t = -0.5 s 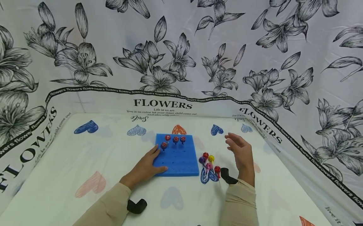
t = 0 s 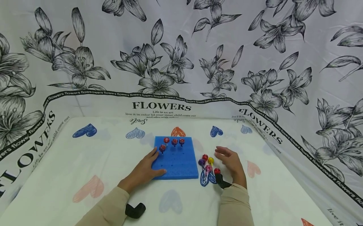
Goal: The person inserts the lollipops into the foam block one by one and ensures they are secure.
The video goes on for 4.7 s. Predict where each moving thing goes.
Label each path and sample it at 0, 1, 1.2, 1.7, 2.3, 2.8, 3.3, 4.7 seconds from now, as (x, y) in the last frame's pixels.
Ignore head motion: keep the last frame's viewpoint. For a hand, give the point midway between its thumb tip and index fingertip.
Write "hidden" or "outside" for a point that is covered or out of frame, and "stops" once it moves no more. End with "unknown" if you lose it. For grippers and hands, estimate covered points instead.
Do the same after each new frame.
yellow lollipop: (210, 161) (224, 151) (231, 145) (247, 132) (242, 127) (218, 124) (195, 126) (174, 145)
right hand: (212, 150) (223, 148) (231, 141) (248, 130) (242, 125) (219, 123) (194, 126) (169, 144)

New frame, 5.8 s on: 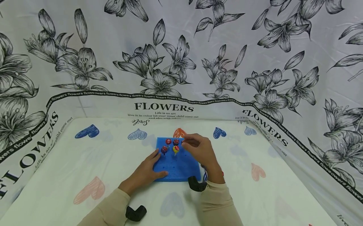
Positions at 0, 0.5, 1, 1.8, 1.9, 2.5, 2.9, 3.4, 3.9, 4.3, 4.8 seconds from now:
red lollipop: (208, 160) (208, 160) (208, 160) (208, 160) (208, 160) (211, 156) (221, 149) (235, 139) (239, 132) (234, 130) (222, 129)
right hand: (179, 141) (192, 139) (218, 137) (208, 151) (206, 153) (207, 154) (215, 147) (231, 136) (237, 131) (232, 128) (221, 128)

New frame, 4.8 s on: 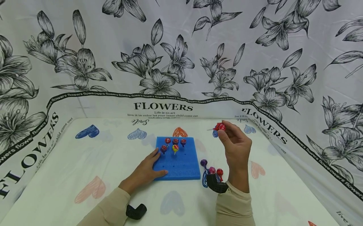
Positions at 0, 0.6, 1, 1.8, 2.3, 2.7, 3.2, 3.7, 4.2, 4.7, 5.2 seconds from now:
red lollipop: (220, 127) (206, 128) (195, 134) (189, 144) (187, 146) (187, 147) (183, 148) stops
purple lollipop: (204, 163) (204, 163) (204, 163) (204, 163) (204, 163) (204, 163) (204, 163) (204, 163) (204, 163) (204, 162) (213, 146)
right hand: (219, 126) (203, 127) (191, 133) (184, 143) (183, 146) (182, 146) (190, 142) (210, 138) (203, 153) (199, 158) (210, 145)

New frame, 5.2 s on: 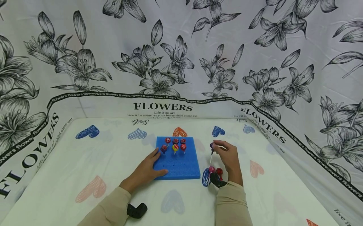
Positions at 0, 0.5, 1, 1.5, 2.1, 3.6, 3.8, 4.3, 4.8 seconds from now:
purple lollipop: (213, 146) (221, 134) (221, 130) (207, 131) (187, 134) (165, 154) (164, 156) stops
right hand: (210, 144) (218, 134) (219, 132) (205, 133) (183, 136) (159, 157) (159, 159) (158, 161) (172, 149)

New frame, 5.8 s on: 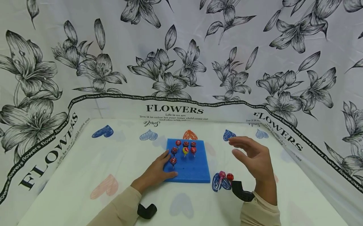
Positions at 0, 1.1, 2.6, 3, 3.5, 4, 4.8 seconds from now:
pink lollipop: (222, 175) (223, 174) (233, 153) (231, 143) (220, 140) (205, 141) (188, 155)
right hand: (231, 147) (217, 171) (230, 151) (228, 143) (216, 139) (201, 141) (182, 155)

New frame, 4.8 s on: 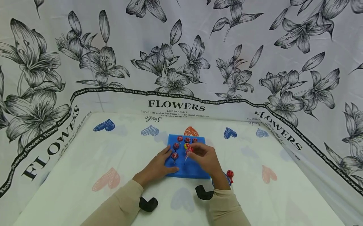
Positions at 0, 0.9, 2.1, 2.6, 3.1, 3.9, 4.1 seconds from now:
pink lollipop: (189, 151) (186, 156) stops
right hand: (185, 150) (181, 157) (212, 144) (233, 149) (234, 158) (225, 171) (228, 167)

